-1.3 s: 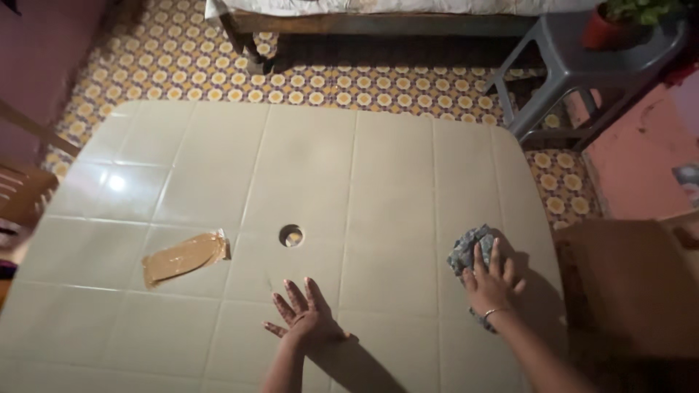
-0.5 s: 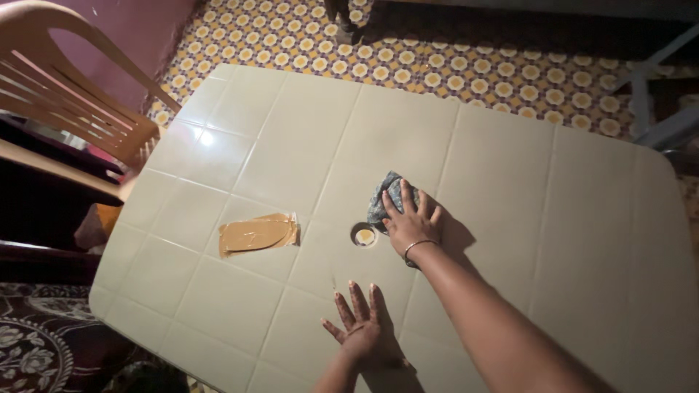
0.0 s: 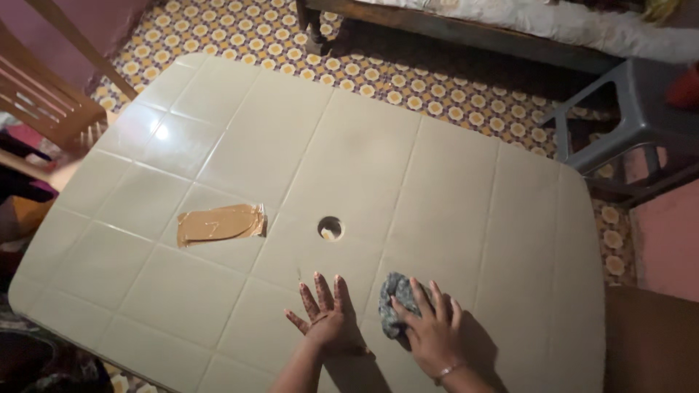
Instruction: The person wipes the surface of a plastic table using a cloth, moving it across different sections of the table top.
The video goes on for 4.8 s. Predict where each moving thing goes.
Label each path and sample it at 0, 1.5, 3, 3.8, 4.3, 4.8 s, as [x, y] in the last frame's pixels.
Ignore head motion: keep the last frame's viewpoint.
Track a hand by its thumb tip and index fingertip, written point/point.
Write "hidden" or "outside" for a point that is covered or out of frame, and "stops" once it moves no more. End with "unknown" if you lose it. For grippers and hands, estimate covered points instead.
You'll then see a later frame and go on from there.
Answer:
blue-grey patterned cloth: [402, 306] [341, 230] [382, 249] [401, 191] [420, 281] [456, 337]
left hand: [372, 359]/[333, 276] [371, 352]/[332, 273] [373, 349]/[330, 271] [367, 345]/[329, 267] [366, 341]/[330, 261] [408, 303]/[376, 246]
right hand: [408, 327]/[389, 297] [338, 249]/[330, 223] [366, 272]/[383, 235] [387, 190]/[391, 166] [399, 285]/[419, 253] [439, 367]/[444, 331]

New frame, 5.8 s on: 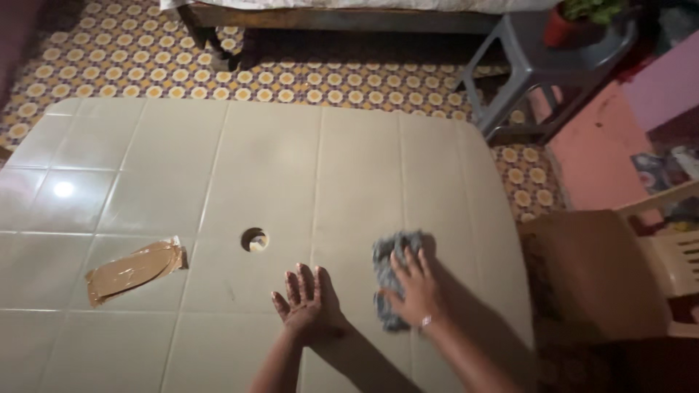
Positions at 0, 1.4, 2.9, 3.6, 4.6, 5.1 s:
blue-grey patterned cloth: [398, 273] [412, 306] [481, 337] [471, 315] [505, 329] [485, 211]
left hand: [348, 336]/[315, 270] [354, 340]/[322, 270] [396, 325]/[374, 262] [432, 341]/[412, 300] [446, 274]/[410, 247] [457, 273]/[422, 244]
right hand: [379, 290]/[394, 253] [391, 324]/[402, 281] [452, 343]/[477, 313] [459, 320]/[470, 289] [499, 343]/[505, 309] [475, 213]/[490, 186]

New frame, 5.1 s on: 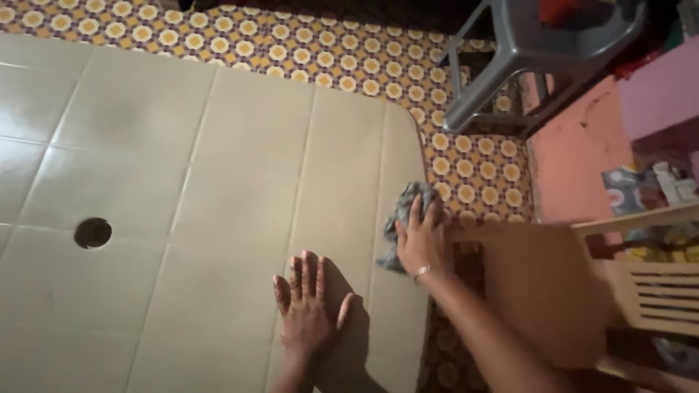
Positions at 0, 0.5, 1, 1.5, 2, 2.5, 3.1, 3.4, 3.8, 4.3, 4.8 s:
blue-grey patterned cloth: [408, 223] [404, 133] [409, 222] [409, 230] [400, 148] [393, 287] [371, 131] [373, 181] [383, 246] [348, 133] [359, 246]
left hand: [351, 296]/[317, 256] [359, 293]/[323, 254] [351, 303]/[316, 263] [352, 300]/[319, 259] [357, 300]/[321, 261] [355, 306]/[320, 266] [369, 297]/[329, 260] [363, 300]/[325, 261] [363, 303]/[327, 264] [368, 290]/[330, 251] [364, 295]/[321, 257]
right hand: [397, 223]/[420, 194] [394, 136]/[399, 109] [405, 225]/[412, 194] [398, 228]/[407, 196] [390, 146]/[396, 118] [374, 294]/[374, 256] [356, 128]/[363, 101] [357, 182]/[359, 152] [364, 243]/[363, 209] [331, 131]/[334, 106] [351, 261]/[338, 231]

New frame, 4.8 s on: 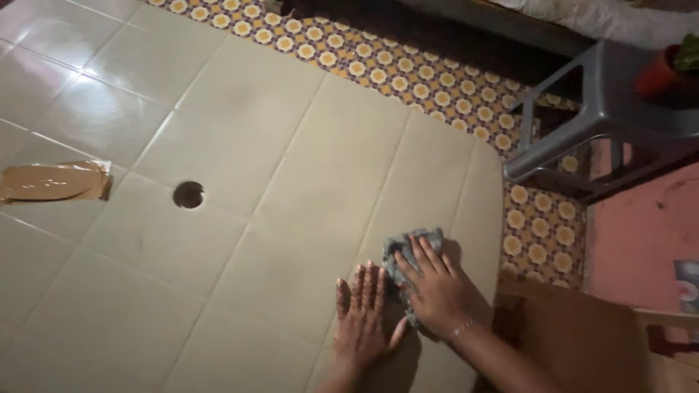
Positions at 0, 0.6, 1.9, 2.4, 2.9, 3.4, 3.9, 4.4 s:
blue-grey patterned cloth: [413, 269] [386, 170] outside [403, 384] outside outside outside outside
left hand: [407, 318]/[376, 269] [409, 317]/[375, 269] outside outside outside outside [319, 375]/[329, 368] outside/[293, 380]
right hand: [401, 281]/[395, 247] [372, 165]/[377, 139] outside outside/[404, 367] outside/[426, 386] outside outside [373, 387]/[400, 366]

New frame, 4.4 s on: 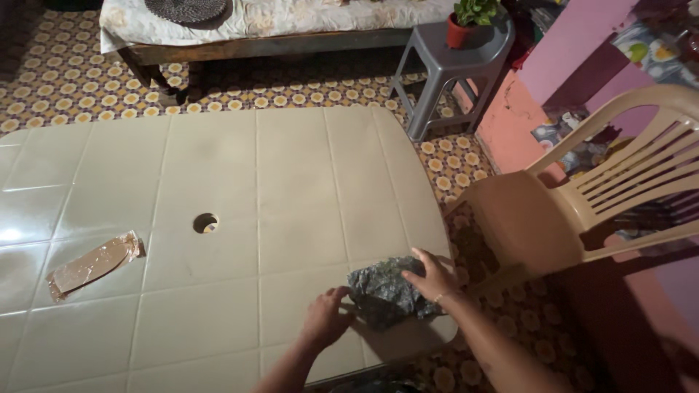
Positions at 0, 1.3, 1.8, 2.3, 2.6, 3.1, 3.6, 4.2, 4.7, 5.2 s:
blue-grey patterned cloth: [391, 291] [393, 278] [394, 199] [405, 207] [399, 232] [387, 172] [385, 252] [362, 184] [377, 270] [365, 161]
left hand: [352, 315]/[350, 294] [354, 287]/[338, 260] [343, 262]/[316, 234] [336, 259]/[309, 230] [334, 251]/[308, 223] [336, 255]/[312, 225] [340, 245]/[317, 214] [322, 270]/[295, 240] [312, 270]/[284, 241] [314, 270]/[284, 244]
right hand: [406, 272]/[414, 249] [389, 307]/[398, 279] [394, 232]/[393, 211] [410, 246]/[411, 223] [414, 273]/[423, 246] [406, 188]/[421, 167] [385, 306]/[409, 270] [362, 200]/[380, 174] [391, 308]/[422, 277] [375, 165]/[401, 144]

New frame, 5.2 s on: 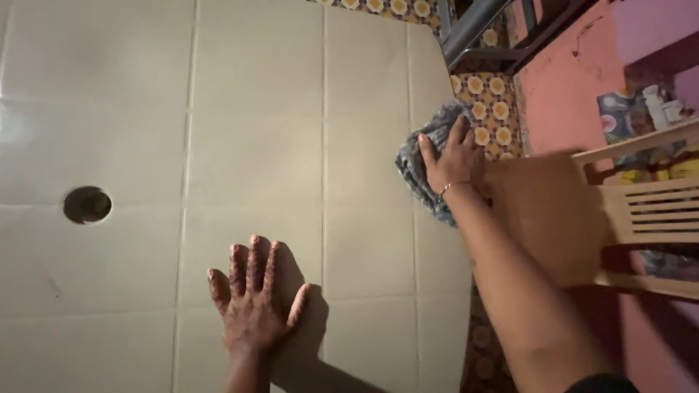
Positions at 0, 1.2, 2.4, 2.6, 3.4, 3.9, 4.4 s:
blue-grey patterned cloth: [437, 162] [437, 166] [258, 257] [271, 299] outside outside outside
left hand: [307, 287]/[271, 241] [319, 273]/[286, 227] [307, 280]/[295, 237] [302, 282]/[291, 242] outside/[277, 339] outside/[247, 364] outside/[213, 345]
right hand: [420, 141]/[465, 118] [435, 147]/[477, 126] [309, 207]/[316, 169] [313, 233]/[324, 192] [470, 325]/[467, 325] [446, 374]/[458, 370] [381, 346]/[417, 297]

